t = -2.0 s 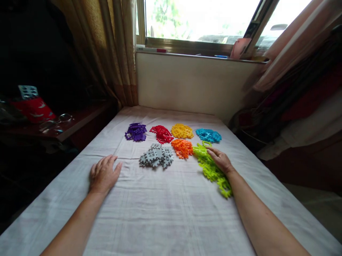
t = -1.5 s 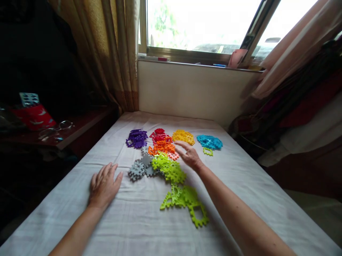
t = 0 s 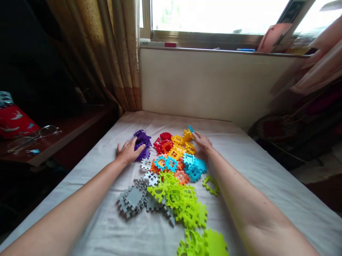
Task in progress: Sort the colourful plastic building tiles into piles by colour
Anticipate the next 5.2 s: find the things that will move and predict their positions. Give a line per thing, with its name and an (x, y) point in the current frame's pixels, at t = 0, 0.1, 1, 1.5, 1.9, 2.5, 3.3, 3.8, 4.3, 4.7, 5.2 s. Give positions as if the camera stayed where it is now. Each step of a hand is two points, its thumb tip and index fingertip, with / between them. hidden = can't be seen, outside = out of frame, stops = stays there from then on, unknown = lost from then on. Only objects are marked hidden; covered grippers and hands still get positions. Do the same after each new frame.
pile of colourful plastic tiles: (168, 174) (167, 173) (169, 181) (159, 174) (161, 174) (157, 172) (157, 177) (161, 163) (154, 166) (155, 177) (158, 199)
left hand: (143, 145)/(138, 139) (155, 148)/(151, 141) (147, 218)/(145, 182) (146, 210)/(145, 183) (139, 138)/(135, 131) (151, 139)/(154, 138) (147, 219)/(140, 183) (148, 161)/(142, 145) (134, 164)/(129, 150) (140, 168)/(136, 152) outside/(151, 221)
right hand: (191, 133)/(191, 133) (177, 138)/(177, 138) outside/(199, 206) (145, 168)/(150, 154) (211, 161)/(212, 156) (165, 142)/(166, 139) (166, 212)/(172, 183) (164, 145)/(171, 138) unknown

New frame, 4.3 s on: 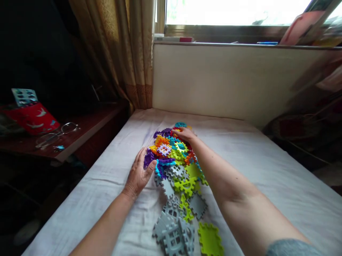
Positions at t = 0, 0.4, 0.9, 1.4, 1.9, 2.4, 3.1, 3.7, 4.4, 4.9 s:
pile of colourful plastic tiles: (172, 164) (175, 176) (187, 206) (187, 194) (182, 197) stops
grey lattice tile: hidden hidden hidden hidden hidden hidden hidden hidden (271, 223) (278, 230)
left hand: (153, 162)/(146, 147) (159, 165)/(153, 150) outside/(177, 219) (152, 195)/(148, 176) (156, 225)/(152, 196) (135, 214)/(136, 197) (140, 213)/(141, 198) stops

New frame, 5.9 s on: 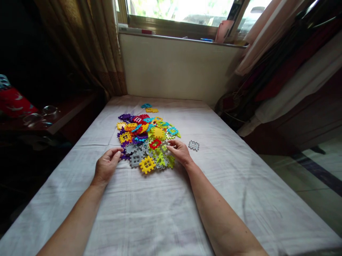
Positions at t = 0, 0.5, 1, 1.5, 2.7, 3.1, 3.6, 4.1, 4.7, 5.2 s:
grey frame tile: (165, 148) (197, 141) (199, 144) (201, 147) stops
grey square tile: hidden hidden hidden (164, 156) (195, 141) stops
grey toothed tile: hidden (160, 164) (160, 164) (160, 164) (160, 164) (153, 166) (170, 151) (205, 149) stops
yellow window tile: (148, 165) (148, 165) (148, 165) (148, 165) (148, 165) (141, 171) (134, 171) (128, 173) (125, 167) (126, 166)
left hand: (122, 152)/(122, 150) (122, 152)/(122, 150) (122, 152)/(122, 150) (122, 152)/(123, 150) (135, 163)/(135, 155) (142, 179)/(144, 164) (134, 178)/(136, 164) (128, 179)/(132, 169) (130, 167)/(130, 156) (131, 166)/(132, 156)
right hand: (166, 147)/(167, 143) (200, 138)/(200, 139) (191, 142)/(190, 142) (167, 162)/(164, 158) (160, 161)/(159, 160) (154, 173)/(153, 165) (172, 154)/(174, 152) (202, 148)/(207, 152) (151, 167)/(148, 157) (154, 163)/(151, 155)

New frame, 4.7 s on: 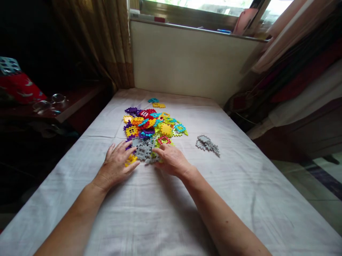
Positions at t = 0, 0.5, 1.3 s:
grey toothed tile: (152, 159) (159, 154) (209, 147)
left hand: (135, 161)/(136, 150) (136, 160)/(138, 150) (144, 162)/(143, 153)
right hand: (157, 162)/(154, 152) (160, 159)/(157, 151) (210, 146)/(209, 148)

